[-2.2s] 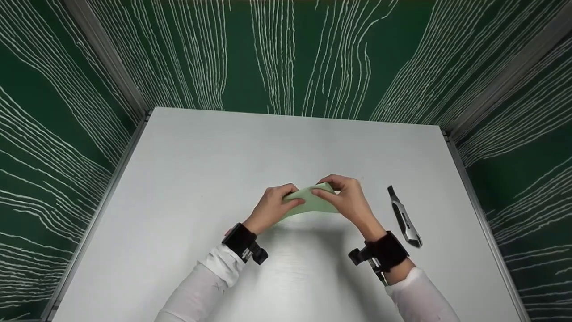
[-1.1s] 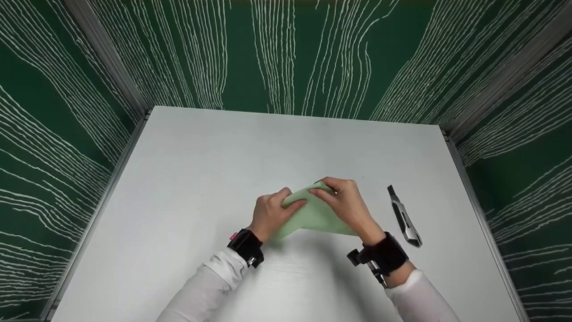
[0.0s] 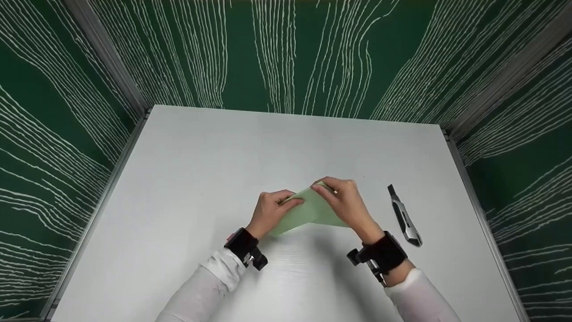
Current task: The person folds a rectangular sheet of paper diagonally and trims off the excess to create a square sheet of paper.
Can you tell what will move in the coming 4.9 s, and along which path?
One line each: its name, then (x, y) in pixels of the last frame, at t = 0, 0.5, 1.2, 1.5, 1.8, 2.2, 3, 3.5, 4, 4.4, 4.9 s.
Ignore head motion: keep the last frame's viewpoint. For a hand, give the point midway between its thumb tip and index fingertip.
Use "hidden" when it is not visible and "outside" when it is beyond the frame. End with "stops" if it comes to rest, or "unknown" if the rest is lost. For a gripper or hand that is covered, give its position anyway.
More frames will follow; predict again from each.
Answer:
light green paper sheet: (312, 208) (314, 210) (314, 207) (314, 208) (316, 207) (319, 204) (313, 209) (307, 214) (313, 210) (322, 202) (322, 200)
left hand: (314, 200) (314, 203) (307, 200) (303, 202) (297, 203) (288, 201) (306, 202) (318, 198) (315, 202) (295, 199) (282, 189)
right hand: (323, 187) (324, 185) (334, 181) (335, 181) (340, 180) (347, 176) (329, 189) (320, 198) (329, 192) (353, 180) (355, 177)

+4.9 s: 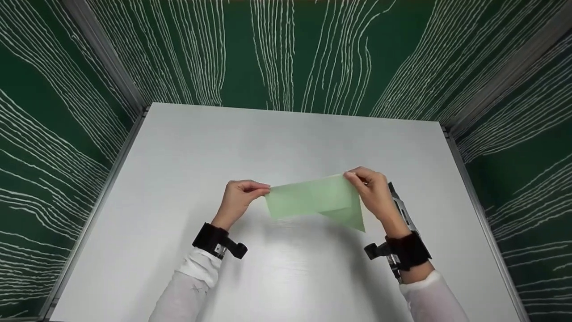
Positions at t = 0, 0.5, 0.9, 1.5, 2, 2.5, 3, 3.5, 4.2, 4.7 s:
light green paper sheet: (322, 199) (317, 202) (306, 204) (301, 202) stops
black and silver utility knife: (404, 214) (404, 214) (404, 214) (404, 214) (404, 214) (404, 214) (401, 213) (373, 204) (360, 225) (348, 229)
left hand: (281, 188) (277, 181) (271, 170) (289, 178) (323, 221) (324, 223) (328, 220) (331, 215) (325, 211) (324, 207)
right hand: (355, 175) (354, 179) (347, 187) (339, 196) (342, 206) (396, 194) (408, 204) (382, 199) (369, 223) (357, 226)

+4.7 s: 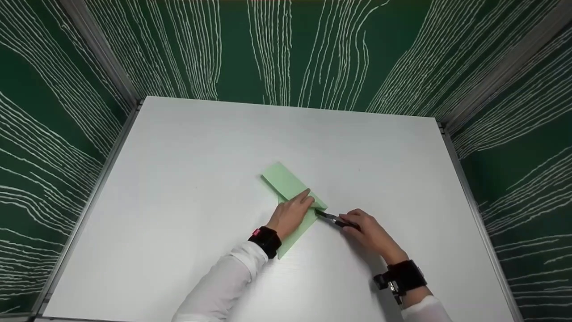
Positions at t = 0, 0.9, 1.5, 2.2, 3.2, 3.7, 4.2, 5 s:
left hand: (320, 202) (321, 213) stops

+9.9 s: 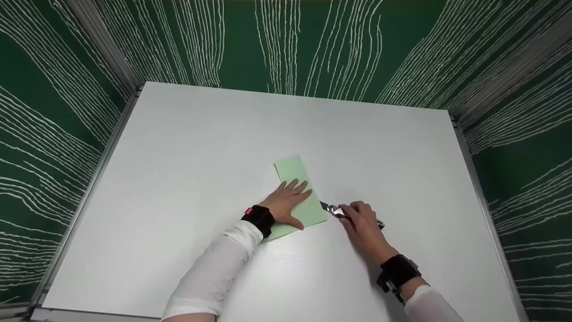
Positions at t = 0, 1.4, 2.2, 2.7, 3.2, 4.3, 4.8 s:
light green paper sheet: (297, 198) (305, 205) (309, 198) (310, 196) (310, 196) hidden (309, 194)
left hand: (318, 208) (326, 220) (326, 219) (336, 207) (333, 208) unknown

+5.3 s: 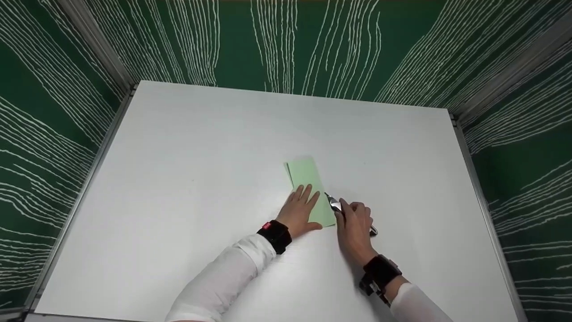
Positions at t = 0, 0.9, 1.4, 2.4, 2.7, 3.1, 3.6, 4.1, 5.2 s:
light green paper sheet: (307, 194) (306, 195) (309, 201) (313, 212) (313, 219) (313, 219) (313, 219) (312, 219) (314, 227)

